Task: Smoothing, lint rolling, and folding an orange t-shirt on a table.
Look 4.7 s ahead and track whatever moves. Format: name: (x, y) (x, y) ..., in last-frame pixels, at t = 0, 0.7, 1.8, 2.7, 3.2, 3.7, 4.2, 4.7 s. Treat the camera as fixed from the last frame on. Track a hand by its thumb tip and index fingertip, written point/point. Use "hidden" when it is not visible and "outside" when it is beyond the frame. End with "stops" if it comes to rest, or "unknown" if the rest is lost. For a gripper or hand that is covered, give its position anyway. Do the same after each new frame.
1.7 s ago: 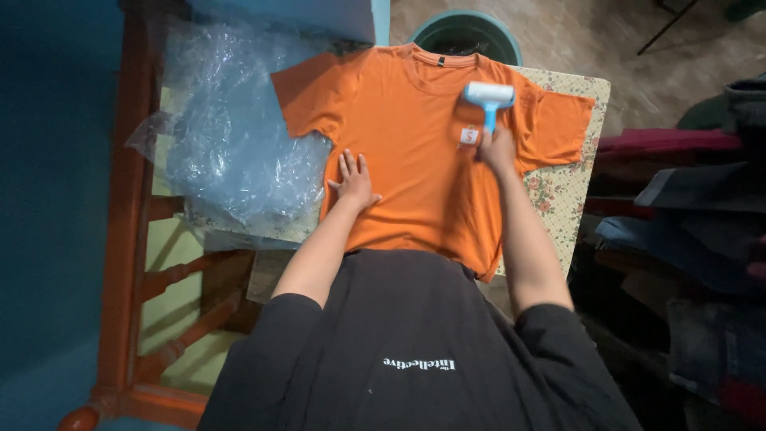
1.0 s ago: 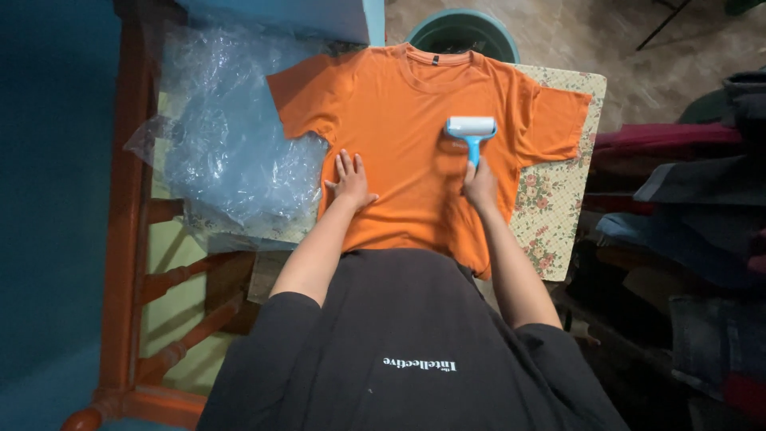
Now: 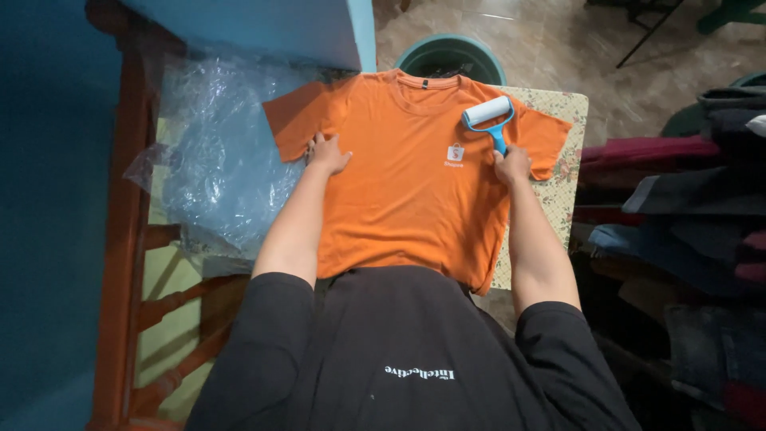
orange t-shirt: (413, 170) (416, 171) (413, 172) (417, 175) (411, 183) (402, 184) stops
blue and white lint roller: (493, 126) (496, 128) (484, 154) (462, 179) (454, 187) (448, 192) (474, 130) (469, 150)
left hand: (350, 152)/(335, 133) (353, 150)/(346, 128) (347, 158)/(333, 135) (333, 207)/(327, 186) (319, 222)/(317, 206) (357, 211)/(354, 192) (383, 226)/(374, 180) (383, 224)/(374, 178)
right hand: (494, 149)/(503, 147) (496, 150)/(504, 152) (482, 170)/(486, 176) (458, 209)/(465, 210) (486, 240)/(493, 231) (436, 223)/(450, 213) (466, 149)/(474, 150) (455, 173)/(468, 169)

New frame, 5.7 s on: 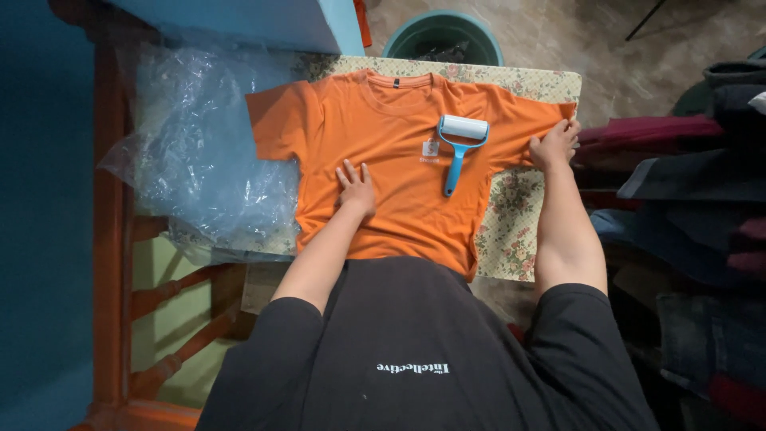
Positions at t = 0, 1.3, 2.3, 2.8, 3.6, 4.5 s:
blue and white lint roller: (461, 144) (461, 144) (472, 134) (513, 125) (534, 136) (509, 160)
left hand: (362, 217)/(363, 167) (395, 205)/(393, 156) (392, 207)/(384, 158) (394, 207)/(384, 158) (395, 209)/(385, 159) (364, 204)/(349, 176)
right hand: (532, 137)/(568, 120) (499, 184)/(530, 170) (461, 163)/(475, 148) (493, 147)/(507, 140) (509, 151)/(521, 151) (492, 180)/(501, 175)

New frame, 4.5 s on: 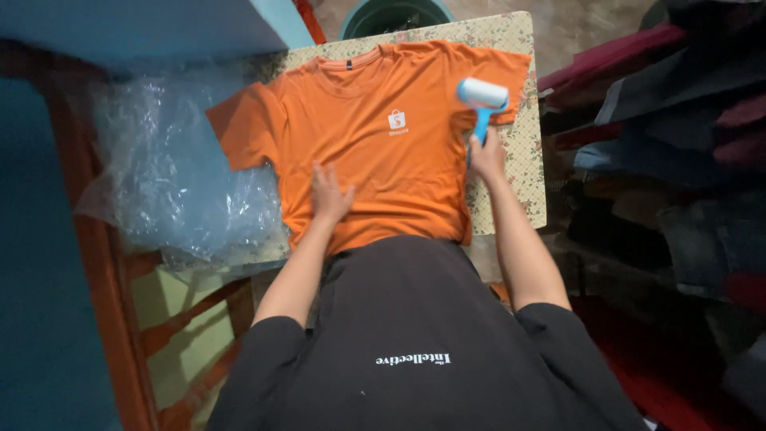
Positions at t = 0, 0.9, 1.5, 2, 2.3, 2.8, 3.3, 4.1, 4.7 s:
orange t-shirt: (373, 153) (407, 154) (424, 161) (424, 161) (424, 161) (424, 161) (424, 161) (432, 160) (393, 177)
blue and white lint roller: (483, 108) (535, 126) (441, 142) (368, 125) (364, 103) (338, 135) (322, 146) (366, 129) (451, 137)
left hand: (352, 188)/(330, 164) (353, 203)/(338, 185) (357, 195)/(344, 172) (353, 199)/(338, 172) (350, 198)/(338, 171) (348, 198)/(347, 188) (348, 206)/(335, 180) (360, 201)/(346, 180) (308, 214)/(302, 208)
right hand: (472, 135)/(480, 127) (522, 144)/(526, 147) (440, 172)/(447, 175) (370, 146)/(376, 157) (357, 125)/(365, 131) (342, 164)/(346, 167) (330, 171)/(337, 170) (383, 156)/(385, 144) (456, 166)/(458, 157)

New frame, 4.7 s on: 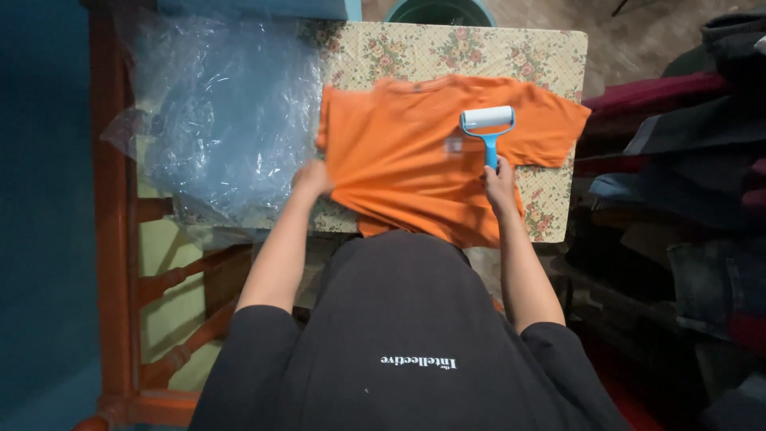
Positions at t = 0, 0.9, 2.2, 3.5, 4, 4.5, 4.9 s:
orange t-shirt: (425, 162) (408, 173) (423, 62) (416, 81) (416, 86) stops
blue and white lint roller: (490, 133) (473, 97) outside (525, 122) (518, 141) (433, 150) (437, 160)
left hand: (331, 184)/(324, 178) (330, 153)/(318, 144) unknown
right hand: (486, 164)/(489, 155) (474, 128)/(485, 120) (567, 2)/(563, 13) (526, 141)/(523, 146) (510, 156)/(510, 159) (442, 163)/(452, 164) (493, 177)/(495, 178)

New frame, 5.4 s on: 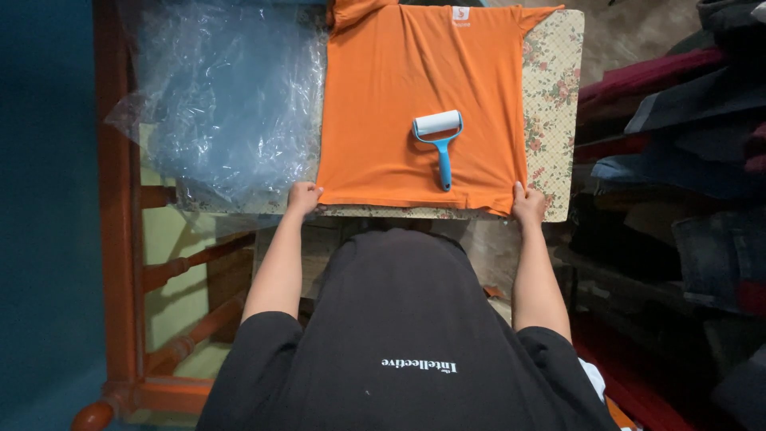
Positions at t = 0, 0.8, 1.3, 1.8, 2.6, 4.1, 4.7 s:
blue and white lint roller: (440, 139) (440, 139) (440, 139) (442, 141) (413, 103) (348, 118) (382, 74)
left hand: (326, 192)/(324, 197) (324, 198)/(321, 203) (328, 180)/(325, 154) (337, 182)/(330, 166) (382, 198)/(371, 149) (351, 174)/(349, 147) (357, 175)/(352, 143)
right hand: (517, 182)/(515, 197) (519, 177)/(519, 183) (516, 162)/(520, 160) (446, 170)/(461, 164) (409, 127)/(413, 127) (358, 153)/(363, 154) (391, 115)/(391, 121)

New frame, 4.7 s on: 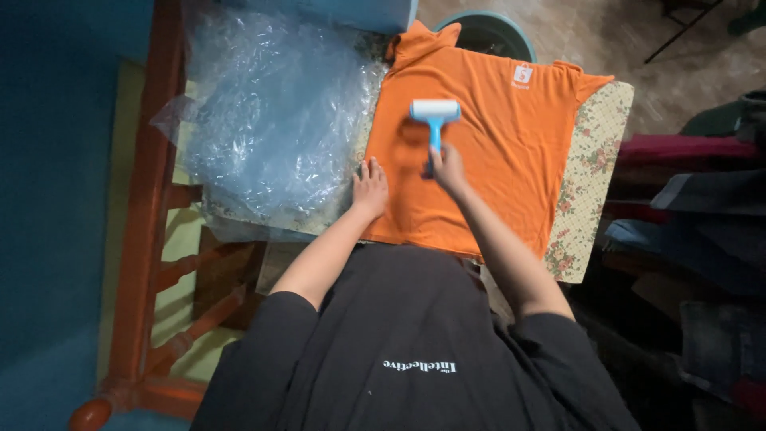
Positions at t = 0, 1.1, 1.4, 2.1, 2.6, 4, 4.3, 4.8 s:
blue and white lint roller: (434, 122) (486, 155) (481, 198) (503, 165) (542, 113) (575, 152) (573, 132) (393, 177)
left hand: (380, 200)/(380, 168) (418, 225)/(430, 191) (442, 245)/(453, 221) (455, 244)/(462, 221) (452, 253)/(465, 227) (366, 143)/(362, 141) (394, 162)/(390, 140) (406, 228)/(400, 204)
right hand: (426, 149)/(424, 154) (484, 184)/(480, 196) (488, 224)/(485, 228) (509, 191)/(510, 189) (542, 137)/(543, 137) (571, 175)/(570, 183) (550, 159)/(557, 168) (397, 205)/(402, 213)

